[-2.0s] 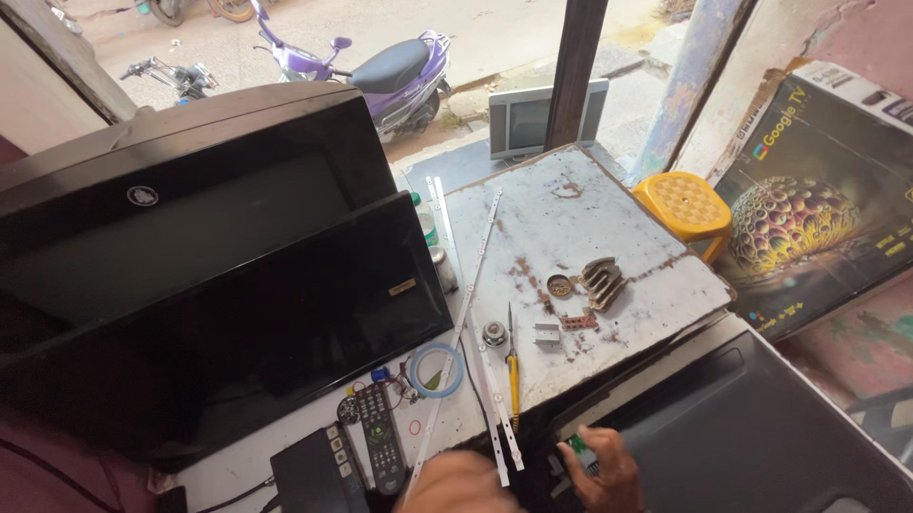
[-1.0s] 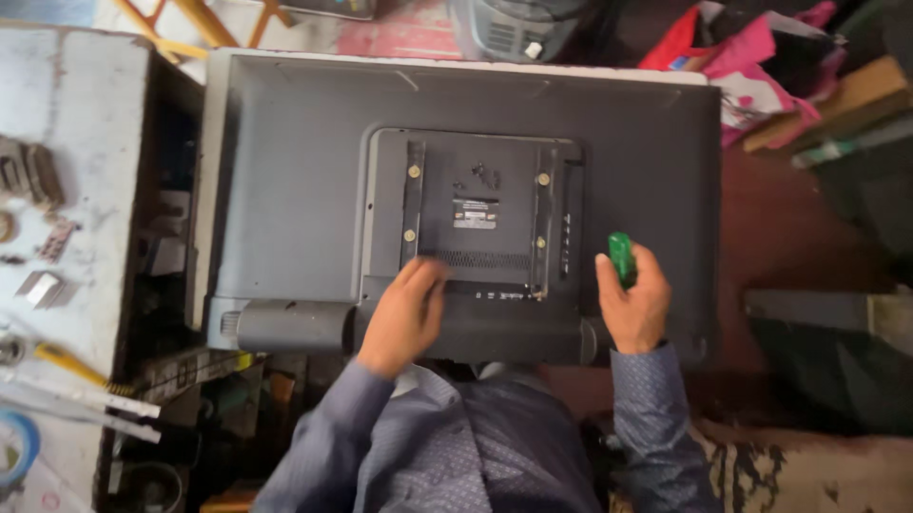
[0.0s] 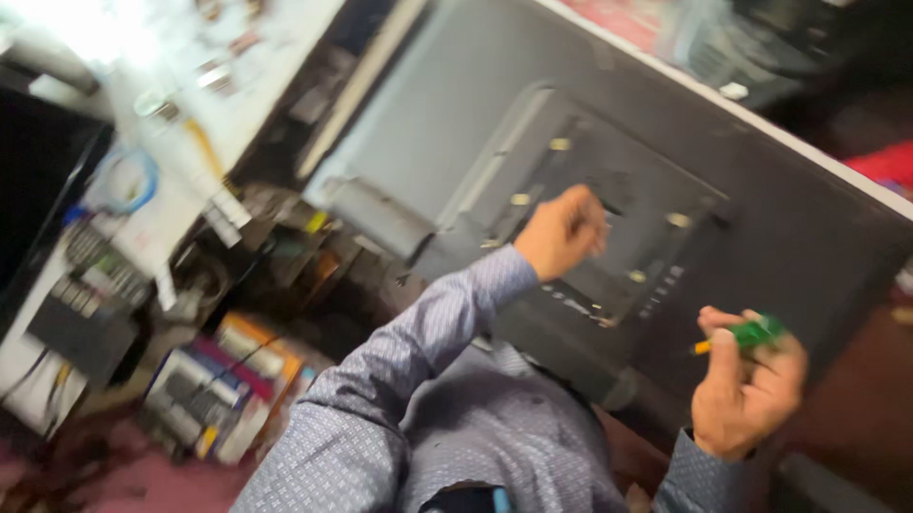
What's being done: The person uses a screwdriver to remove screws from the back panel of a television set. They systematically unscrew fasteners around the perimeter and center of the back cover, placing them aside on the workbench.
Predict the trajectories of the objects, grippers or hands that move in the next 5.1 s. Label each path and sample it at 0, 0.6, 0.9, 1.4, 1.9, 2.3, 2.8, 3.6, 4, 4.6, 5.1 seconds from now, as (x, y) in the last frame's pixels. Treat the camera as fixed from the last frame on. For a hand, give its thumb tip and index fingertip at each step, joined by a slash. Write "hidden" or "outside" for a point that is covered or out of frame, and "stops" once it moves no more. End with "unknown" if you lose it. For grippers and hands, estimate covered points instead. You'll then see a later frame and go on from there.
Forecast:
green-handled screwdriver: (742, 336) (378, 223) (327, 211) (300, 188) (282, 162) (279, 160) (262, 151) (260, 155) (280, 149) (284, 144) (263, 149)
small black screw: hidden (382, 239) (354, 229) (256, 192) (260, 171) (261, 169) hidden hidden hidden hidden hidden
left hand: (592, 226)/(591, 227) (372, 242)/(380, 235) (346, 229)/(355, 224) (325, 215)/(335, 199) (341, 243)/(345, 234) (343, 239)/(346, 229) (338, 193)/(318, 171) (353, 181)/(340, 159) stops
right hand: (722, 334)/(747, 328) (371, 215)/(412, 194) (319, 205)/(355, 188) (305, 187)/(306, 160) (286, 167)/(274, 143) (282, 166)/(267, 132) (272, 159)/(259, 131) (259, 164)/(239, 146) (262, 144)/(264, 137) (262, 136)/(274, 134) (255, 152)/(245, 142)

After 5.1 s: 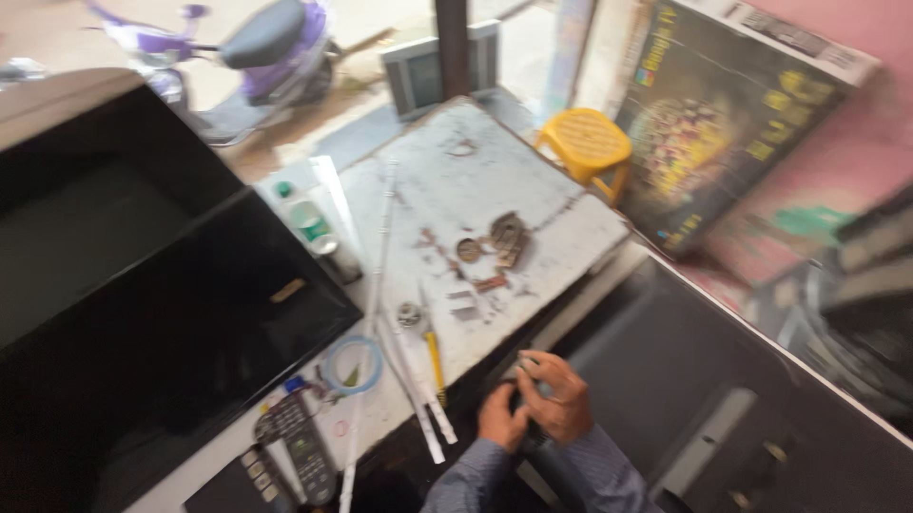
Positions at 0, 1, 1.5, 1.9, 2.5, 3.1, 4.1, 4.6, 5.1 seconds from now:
green-handled screwdriver: (536, 380) (528, 374) (529, 379) (531, 379) (565, 366) outside outside outside outside
left hand: (530, 406)/(517, 381) (527, 412)/(516, 385) (527, 414)/(514, 386) (528, 411)/(518, 386) (544, 411)/(530, 384) (773, 473)/(781, 470) (822, 478)/(831, 477) (816, 481)/(833, 474) outside
right hand: (523, 380)/(526, 372) (516, 373)/(525, 365) (521, 384)/(523, 368) (519, 381)/(515, 375) (550, 372)/(568, 346) outside outside outside outside

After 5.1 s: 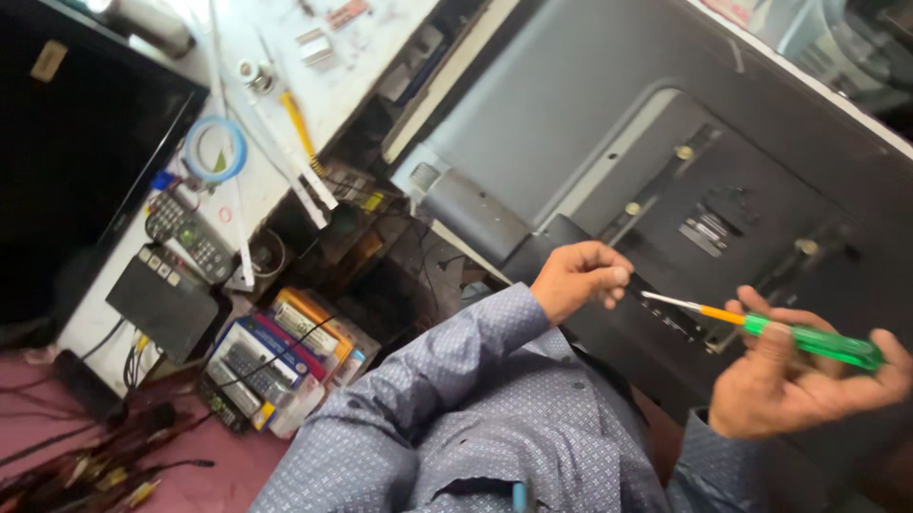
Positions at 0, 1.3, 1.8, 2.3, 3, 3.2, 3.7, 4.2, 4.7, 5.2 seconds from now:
green-handled screwdriver: (763, 328) (458, 193) (431, 186) (405, 179) (421, 185) (406, 176) (421, 174) (438, 188) (417, 162) (413, 169)
small black screw: (632, 284) (407, 178) (402, 178) (381, 182) (392, 188) (387, 184) hidden hidden hidden hidden
left hand: (621, 273)/(626, 268) (423, 247)/(429, 242) (413, 244)/(416, 241) (413, 251)/(417, 246) (425, 255)/(422, 246) (426, 255)/(422, 241) (427, 232)/(433, 227) (427, 234)/(432, 231) (425, 215)/(431, 214) (424, 226)/(431, 223)
right hand: (773, 318)/(870, 339) (452, 197)/(477, 174) (427, 195)/(435, 169) (416, 180)/(418, 157) (414, 180)/(435, 182) (409, 178)/(419, 175) (415, 182)/(427, 179) (414, 174)/(437, 176) (404, 160)/(422, 165) (406, 173)/(419, 167)

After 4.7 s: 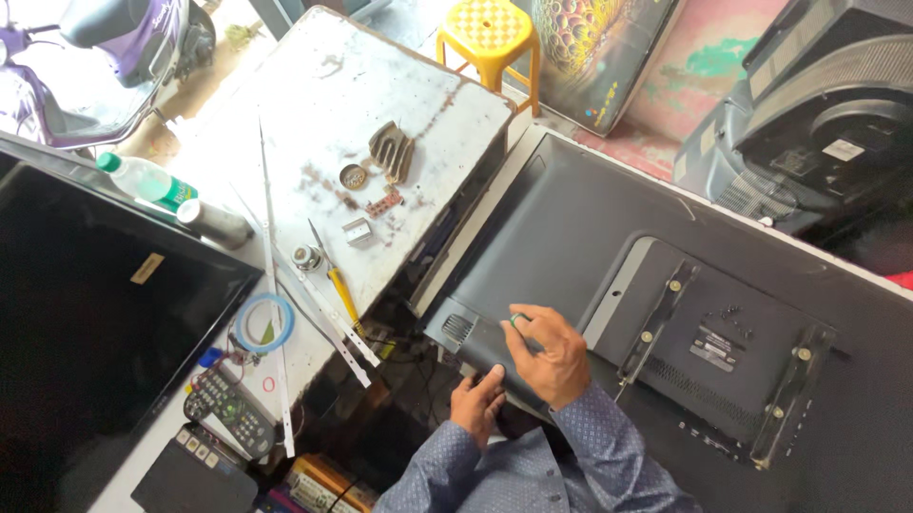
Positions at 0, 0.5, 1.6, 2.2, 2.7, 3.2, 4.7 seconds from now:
green-handled screwdriver: (518, 323) (510, 329) (517, 313) outside outside outside outside
left hand: (496, 367)/(495, 364) (496, 377)/(495, 374) (495, 375)/(466, 362) (699, 310)/(697, 304) (704, 311)/(702, 305) (798, 484)/(800, 481) (760, 327)/(760, 324)
right hand: (505, 323)/(525, 325) (502, 333)/(517, 327) (505, 322)/(517, 292) outside outside outside outside

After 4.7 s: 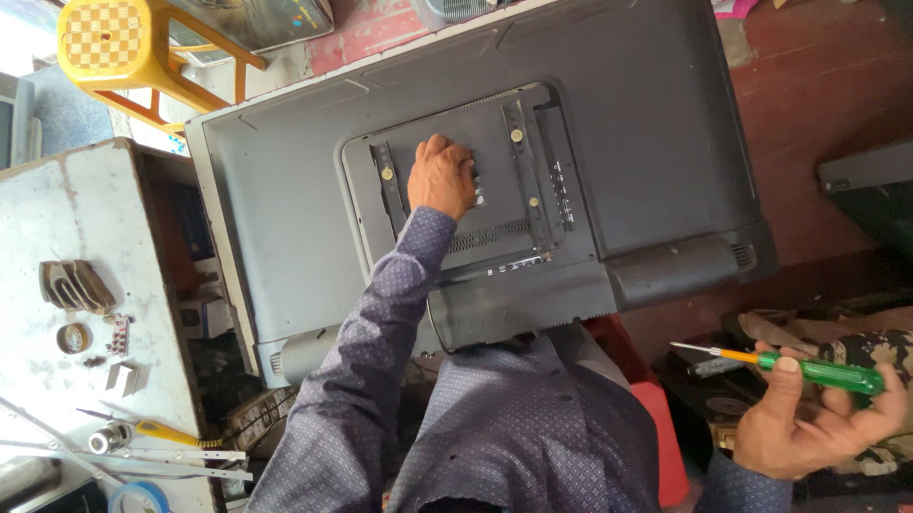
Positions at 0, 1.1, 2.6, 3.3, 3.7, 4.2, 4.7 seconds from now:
green-handled screwdriver: (778, 363) (761, 376) (759, 387) (819, 434) (885, 445) outside outside
small black screw: hidden hidden hidden (678, 355) (736, 356) (770, 343) (797, 316)
left hand: (467, 162)/(469, 157) (466, 176)/(460, 158) (454, 158)/(459, 154) (672, 347)/(678, 349) (727, 344)/(727, 349) (764, 331)/(763, 337) (787, 313)/(791, 319)
right hand: (779, 367)/(862, 370) (763, 384)/(848, 381) (761, 388)/(856, 401) (827, 441)/outside (894, 454)/outside outside outside

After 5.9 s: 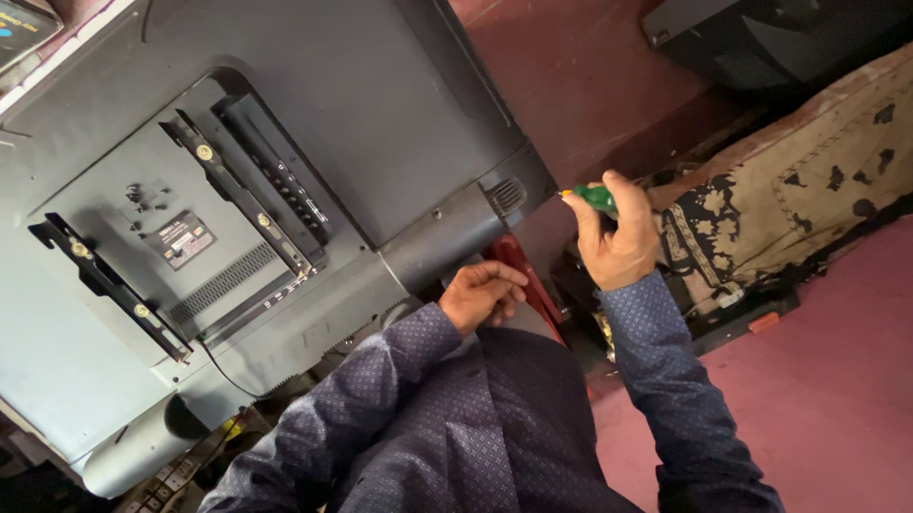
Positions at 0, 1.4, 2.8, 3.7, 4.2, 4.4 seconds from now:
green-handled screwdriver: (591, 197) (602, 188) (606, 170) (608, 170) (605, 166) (595, 170)
left hand: (507, 284)/(522, 283) (502, 285)/(501, 297) (501, 294)/(506, 296) (495, 292)/(501, 294) (492, 291)/(505, 291) (495, 292)/(507, 289)
right hand: (572, 196)/(608, 169) (606, 168)/(644, 196) (616, 158)/(644, 182) (617, 154)/(642, 178) (616, 160)/(633, 174) (607, 160)/(628, 175)

